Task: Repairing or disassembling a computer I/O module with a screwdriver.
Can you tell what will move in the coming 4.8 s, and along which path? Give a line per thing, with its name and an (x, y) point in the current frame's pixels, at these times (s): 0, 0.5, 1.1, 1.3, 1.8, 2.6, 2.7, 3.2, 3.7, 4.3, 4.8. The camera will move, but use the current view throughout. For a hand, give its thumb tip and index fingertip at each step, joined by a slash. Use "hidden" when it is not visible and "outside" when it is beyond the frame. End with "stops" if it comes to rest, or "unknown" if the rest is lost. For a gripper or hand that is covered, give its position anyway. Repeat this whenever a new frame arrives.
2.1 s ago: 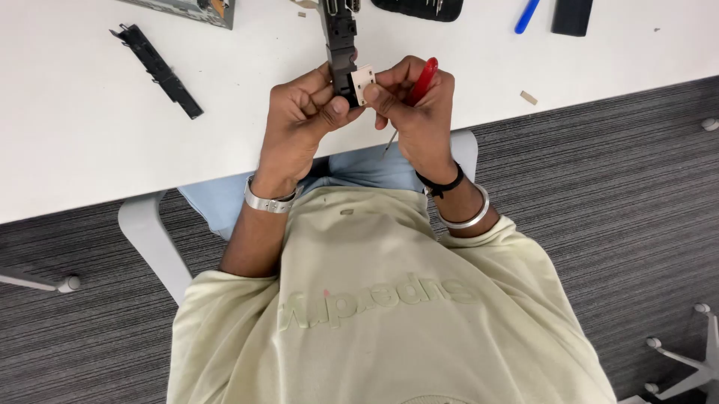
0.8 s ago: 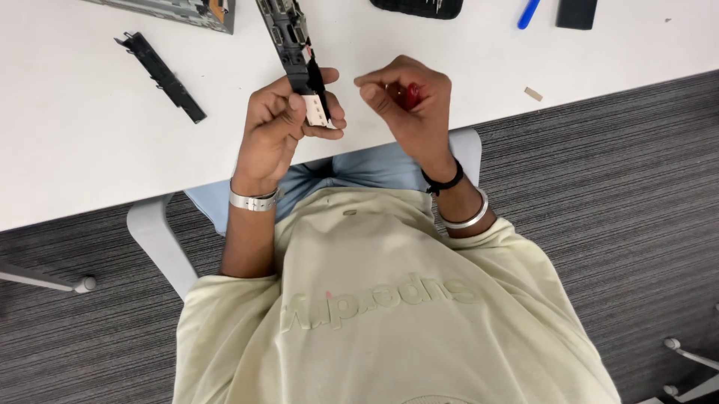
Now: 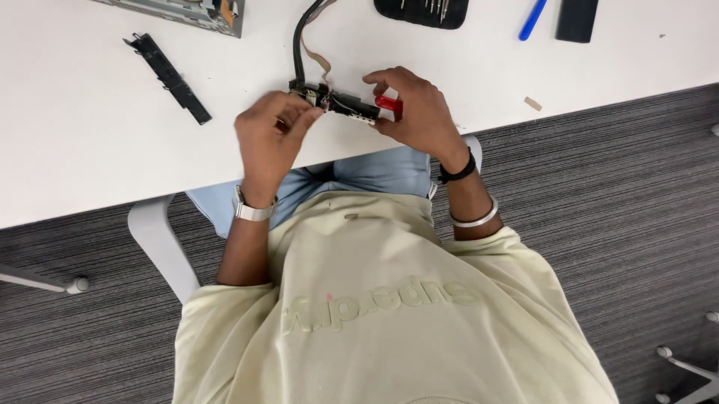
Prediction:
black I/O port module with cables: (334, 102) (343, 96) (342, 66) (343, 62) (346, 63) (342, 66) (342, 66) (342, 66) (342, 66) (309, 83) (278, 80)
red-handled screwdriver: (395, 105) (388, 109) (385, 63) (381, 58) (384, 58) (396, 24) (390, 18) (394, 22) (410, 22) stops
long black plastic cover: (170, 79) (170, 79) (170, 79) (170, 79) (170, 79) (170, 79) (170, 79) (172, 73) (229, 90) (230, 67) (230, 67)
left hand: (318, 110)/(305, 106) (323, 103)/(312, 77) (327, 83)/(319, 49) (318, 71)/(321, 67) (317, 80)/(322, 76) (132, 74)/(129, 75) (140, 76)/(136, 70) (164, 69)/(168, 70) (222, 82)/(208, 74) (280, 74)/(290, 70) (250, 60)/(269, 59)
right hand: (377, 124)/(368, 81) (356, 115)/(359, 87) (360, 75)/(357, 56) (359, 70)/(354, 52) (359, 73)/(355, 51) (390, 31)/(384, 10) (389, 29)/(379, 5) (404, 14)/outside (367, 101)/(370, 54) (356, 104)/(355, 77) (330, 27)/outside

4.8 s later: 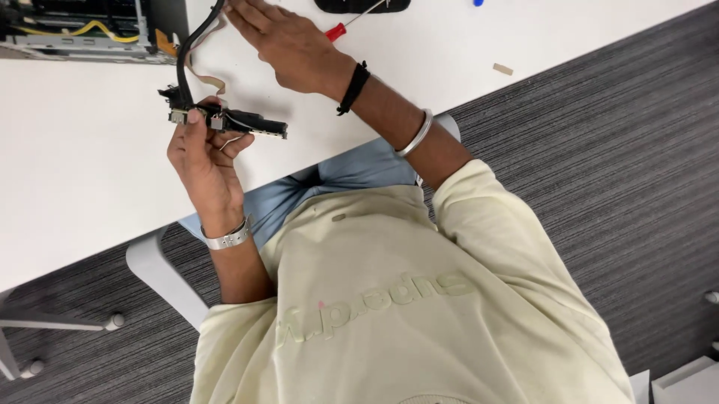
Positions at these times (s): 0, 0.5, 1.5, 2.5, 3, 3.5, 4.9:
black I/O port module with cables: (228, 120) (243, 105) (269, 107) (274, 110) (280, 106) (281, 101) (275, 114)
left hand: (192, 110)/(215, 102) (210, 95)/(224, 94) (249, 105)/(253, 111) (271, 124)/(248, 100) (253, 120)/(261, 94) (262, 121)/(262, 93) (248, 152)/(223, 115)
right hand: (281, 47)/(230, 7) (327, 125)/(302, 94) (386, 106)/(372, 94) (261, 49)/(267, 17) unknown

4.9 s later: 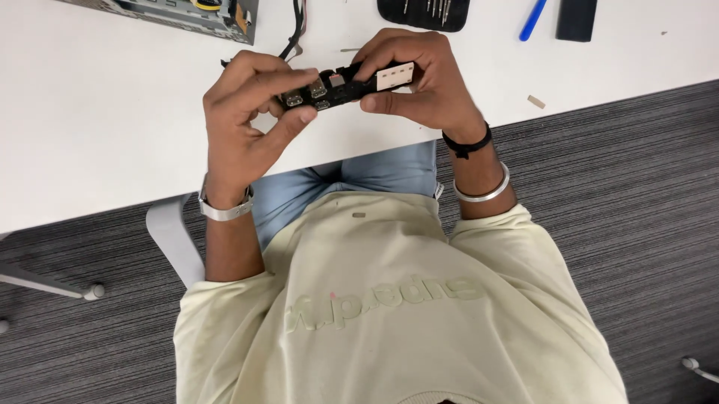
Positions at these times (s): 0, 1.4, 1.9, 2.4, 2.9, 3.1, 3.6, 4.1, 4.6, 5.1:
black I/O port module with cables: (344, 85) (240, 78) (232, 63) (276, 80) (293, 91) (308, 96) (335, 101) (341, 107) (335, 104) (319, 102)
long black plastic cover: (226, 64) hidden (267, 118) (364, 102) (383, 80) (391, 76) (368, 77) (353, 81) stops
left hand: (318, 112)/(308, 72) (211, 83)/(221, 52) (193, 61)/(211, 35) (251, 81)/(256, 45) (276, 92)/(277, 61) (294, 97)/(292, 70) (327, 106)/(323, 87) (332, 107)/(328, 87) (322, 104)/(324, 85) (291, 89)/(315, 74)
right hand: (360, 104)/(360, 79) (341, 100)/(346, 82) (272, 149)/(272, 129) (380, 105)/(367, 81) (399, 76)/(371, 69) (401, 78)/(374, 65) (366, 105)/(365, 67) (359, 107)/(361, 56) (369, 99)/(359, 64) (358, 94)/(356, 46)

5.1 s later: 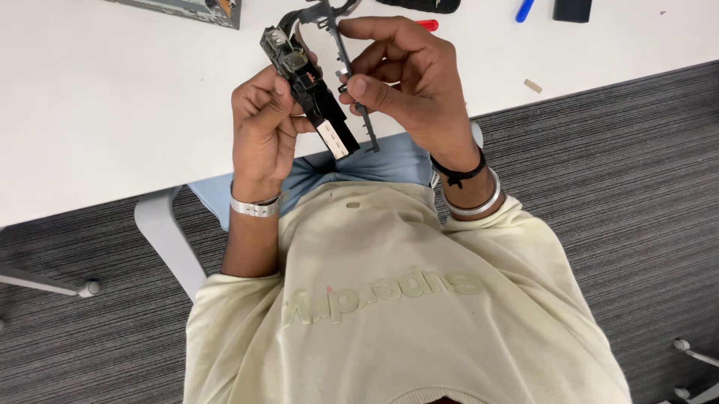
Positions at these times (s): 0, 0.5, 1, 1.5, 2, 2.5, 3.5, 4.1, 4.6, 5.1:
black I/O port module with cables: (312, 91) (313, 93) (315, 94) (319, 91) (329, 104) (333, 114) (333, 111) (327, 117) (319, 87) (364, 123)
long black plastic cover: (349, 74) (340, 71) (342, 84) (336, 82) (343, 95) (349, 111) (348, 113) (342, 113) (329, 80) (369, 107)
left hand: (283, 77)/(308, 61) (287, 79)/(307, 66) (296, 84)/(304, 63) (301, 89)/(302, 59) (325, 111)/(313, 76) (331, 124)/(320, 102) (344, 124)/(329, 110) (328, 113)/(325, 111) (308, 75)/(317, 76) (321, 119)/(311, 82)
right hand: (354, 82)/(351, 30) (340, 92)/(346, 39) (344, 96)/(346, 48) (341, 105)/(340, 57) (343, 117)/(336, 48) (348, 121)/(346, 81) (350, 123)/(353, 91) (337, 132)/(339, 83) (317, 151)/(330, 63) (369, 140)/(363, 89)

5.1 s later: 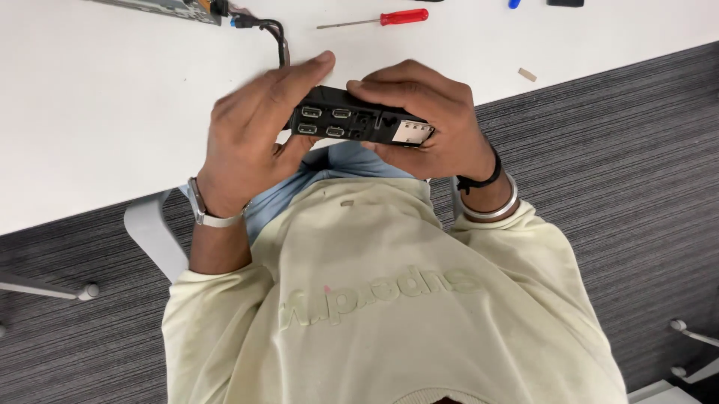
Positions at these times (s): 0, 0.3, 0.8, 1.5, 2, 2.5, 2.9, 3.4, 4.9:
black I/O port module with cables: (359, 119) (355, 121) (357, 152) (371, 158) (380, 171) (376, 183) (353, 167) (321, 115) (333, 112)
long black plastic cover: (364, 102) (353, 100) (355, 130) (367, 138) (382, 197) (392, 237) (382, 182) (349, 123) (360, 112)
left hand: (316, 116)/(303, 79) (337, 131)/(314, 78) (353, 155)/(318, 111) (361, 183)/(335, 137) (343, 191)/(353, 201) (356, 219)/(358, 219) (331, 167)/(325, 161) (312, 139)/(297, 127) (330, 124)/(319, 94)
right hand: (366, 137)/(357, 84) (356, 161)/(370, 101) (358, 156)/(387, 112) (410, 147)/(402, 130) (406, 169)/(403, 158) (403, 188)/(409, 187) (383, 151)/(381, 120) (352, 129)/(356, 94) (355, 132)/(361, 85)

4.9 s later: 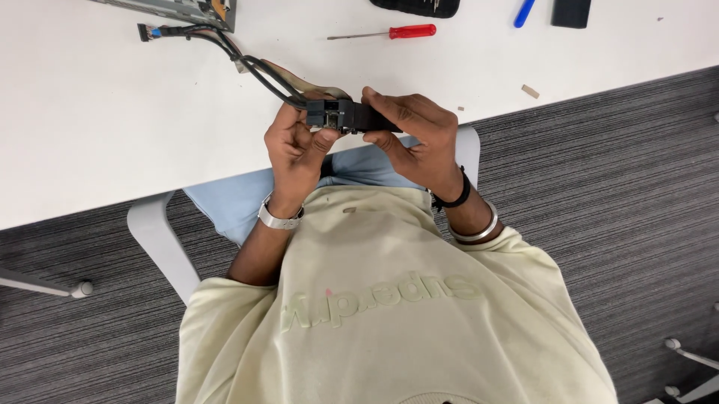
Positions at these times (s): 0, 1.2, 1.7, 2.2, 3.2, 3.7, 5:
black I/O port module with cables: (340, 116) (338, 135) (341, 157) (339, 160) (338, 170) (339, 172) (358, 172)
long black plastic cover: (366, 117) (342, 142) (343, 169) (342, 172) (341, 181) (342, 183) (360, 182)
left hand: (336, 127)/(327, 97) (341, 147)/(323, 116) (323, 188)/(308, 143) (325, 192)/(306, 151) (320, 196)/(319, 153) (320, 200)/(323, 155) (324, 200)/(322, 158)
right hand: (361, 136)/(369, 91) (343, 147)/(349, 112) (356, 174)/(361, 130) (352, 177)/(361, 130) (346, 190)/(359, 157) (348, 194)/(361, 160) (363, 188)/(374, 150)

